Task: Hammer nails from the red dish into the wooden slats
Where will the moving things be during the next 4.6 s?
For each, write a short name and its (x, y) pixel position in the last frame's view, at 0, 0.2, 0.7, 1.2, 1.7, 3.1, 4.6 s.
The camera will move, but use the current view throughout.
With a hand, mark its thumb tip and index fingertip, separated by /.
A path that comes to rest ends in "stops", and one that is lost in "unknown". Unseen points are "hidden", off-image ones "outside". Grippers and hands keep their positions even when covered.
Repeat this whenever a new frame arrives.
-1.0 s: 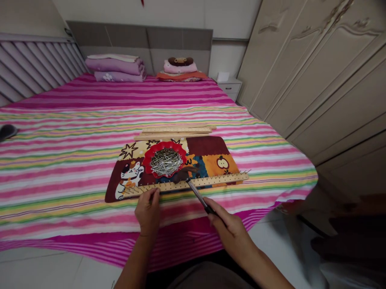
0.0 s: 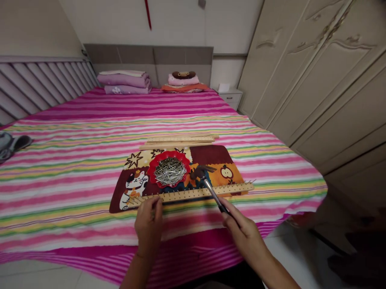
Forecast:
claw hammer with black handle: (215, 197) (227, 195) (224, 199) (222, 201) (220, 203) (215, 209) (275, 178)
small steel nail: hidden hidden hidden (158, 168) (157, 191) (168, 197) hidden
left hand: (160, 199)/(160, 196) (163, 180)/(163, 180) (162, 177)/(162, 178) (159, 169)/(157, 166) (156, 193)/(153, 189) (169, 200)/(168, 200) (168, 228)/(167, 219)
right hand: (224, 214)/(218, 198) (234, 213)/(230, 198) (232, 217)/(227, 202) (230, 218)/(225, 204) (228, 221)/(223, 205) (225, 229)/(217, 210) (271, 183)/(272, 177)

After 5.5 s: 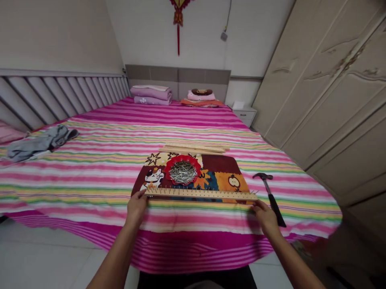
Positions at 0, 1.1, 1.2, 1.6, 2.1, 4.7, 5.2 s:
right hand: (250, 200)/(251, 197) (248, 203)/(249, 199) (245, 215)/(247, 210) (237, 229)/(235, 224) (236, 229)/(229, 223) unknown

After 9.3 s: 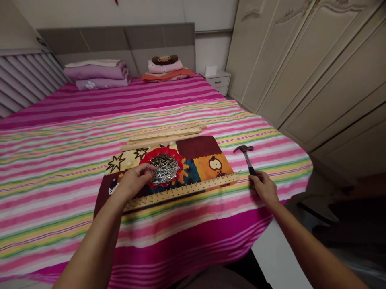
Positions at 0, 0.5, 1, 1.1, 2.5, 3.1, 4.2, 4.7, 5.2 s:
claw hammer with black handle: (251, 168) (252, 168) (235, 198) (222, 203) (220, 208) (214, 213) (177, 217) (171, 222) (208, 207)
small steel nail: (155, 169) (143, 201) (138, 217) (145, 222) (154, 211) (154, 203) (156, 200) hidden hidden
left hand: (156, 174)/(156, 171) (138, 208)/(137, 199) (141, 220)/(137, 216) (145, 226)/(143, 220) (151, 209)/(145, 210) (152, 203)/(150, 203) (157, 203)/(158, 201) (157, 204)/(159, 203) (148, 200)/(150, 196)

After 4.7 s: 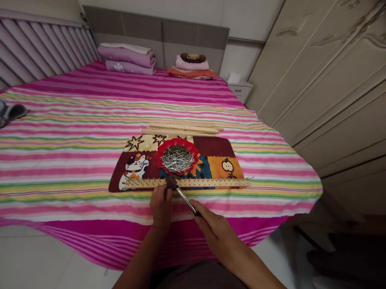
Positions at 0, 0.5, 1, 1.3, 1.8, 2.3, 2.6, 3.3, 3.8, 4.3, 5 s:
claw hammer with black handle: (188, 203) (221, 200) (227, 200) (226, 200) (225, 202) (222, 203) (221, 204) (220, 203) (218, 205) (206, 202) (194, 201)
small steel nail: hidden hidden hidden hidden (166, 159) (165, 175) (167, 185) (172, 186) (172, 183) (174, 182) hidden
left hand: (169, 187)/(171, 187) (166, 180)/(166, 178) (169, 160)/(169, 162) (170, 162)/(170, 164) (168, 160)/(164, 156) (165, 178)/(161, 173) (168, 187)/(164, 183) (171, 186)/(167, 185) (174, 185)/(172, 184) (175, 184)/(175, 184) (174, 186)/(176, 187)
right hand: (197, 218)/(187, 199) (228, 215)/(221, 199) (234, 216)/(229, 199) (233, 217)/(227, 199) (230, 219)/(225, 201) (229, 221)/(222, 203) (228, 221)/(220, 203) (226, 221)/(220, 204) (225, 222)/(218, 205) (214, 220)/(205, 202) (202, 216)/(192, 196)

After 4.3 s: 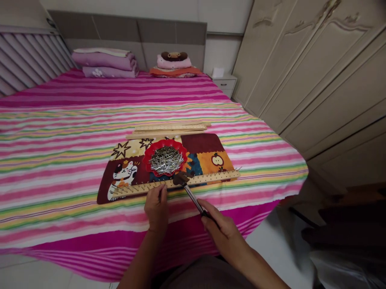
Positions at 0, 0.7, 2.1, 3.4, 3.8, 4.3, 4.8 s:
claw hammer with black handle: (195, 201) (182, 202) (213, 194) (212, 196) (212, 197) (211, 199) (202, 199)
small steel nail: hidden hidden hidden (165, 193) (167, 185) stops
left hand: (165, 187)/(166, 187) (164, 189)/(167, 189) (161, 165)/(162, 167) (166, 193)/(161, 191) (167, 186)/(166, 186) (169, 186)/(169, 186) (170, 186)/(171, 186)
right hand: (204, 217)/(195, 201) (191, 215)/(180, 197) (220, 209)/(213, 194) (218, 211)/(212, 196) (218, 212)/(212, 197) (218, 215)/(211, 198) (211, 216)/(202, 199)

